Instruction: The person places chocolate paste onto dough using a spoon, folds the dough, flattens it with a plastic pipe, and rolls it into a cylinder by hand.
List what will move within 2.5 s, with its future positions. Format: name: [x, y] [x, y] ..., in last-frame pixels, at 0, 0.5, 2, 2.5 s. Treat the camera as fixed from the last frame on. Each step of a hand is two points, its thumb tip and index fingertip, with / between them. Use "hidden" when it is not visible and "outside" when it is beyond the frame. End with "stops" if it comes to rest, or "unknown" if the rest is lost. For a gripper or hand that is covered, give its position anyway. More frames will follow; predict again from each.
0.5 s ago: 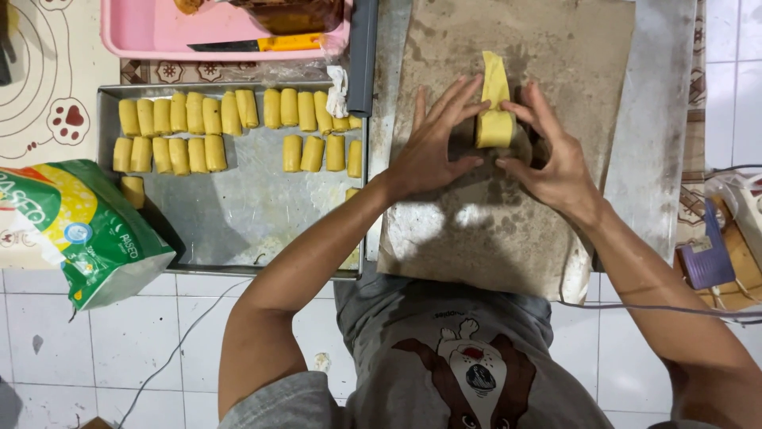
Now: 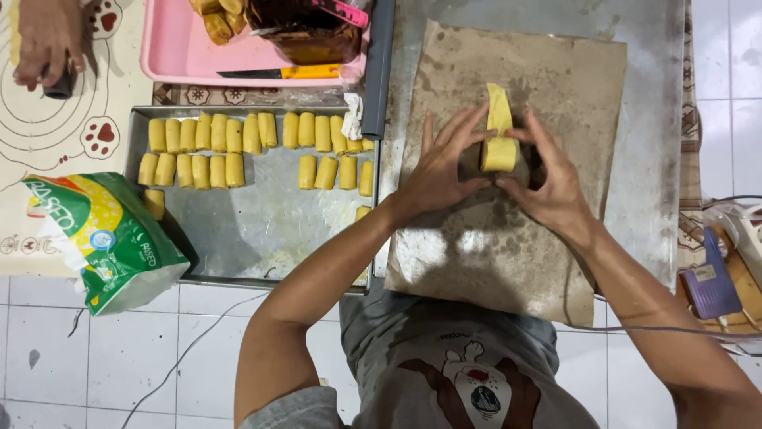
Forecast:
yellow dough strip roll: [500, 148] [498, 151] [501, 121] [499, 116]
left hand: [495, 180]/[490, 100] [492, 181]/[490, 103] [503, 141]/[501, 103] [501, 105]/[502, 90]
right hand: [496, 179]/[530, 107] [495, 179]/[518, 107] [501, 150]/[513, 103] [498, 136]/[507, 92]

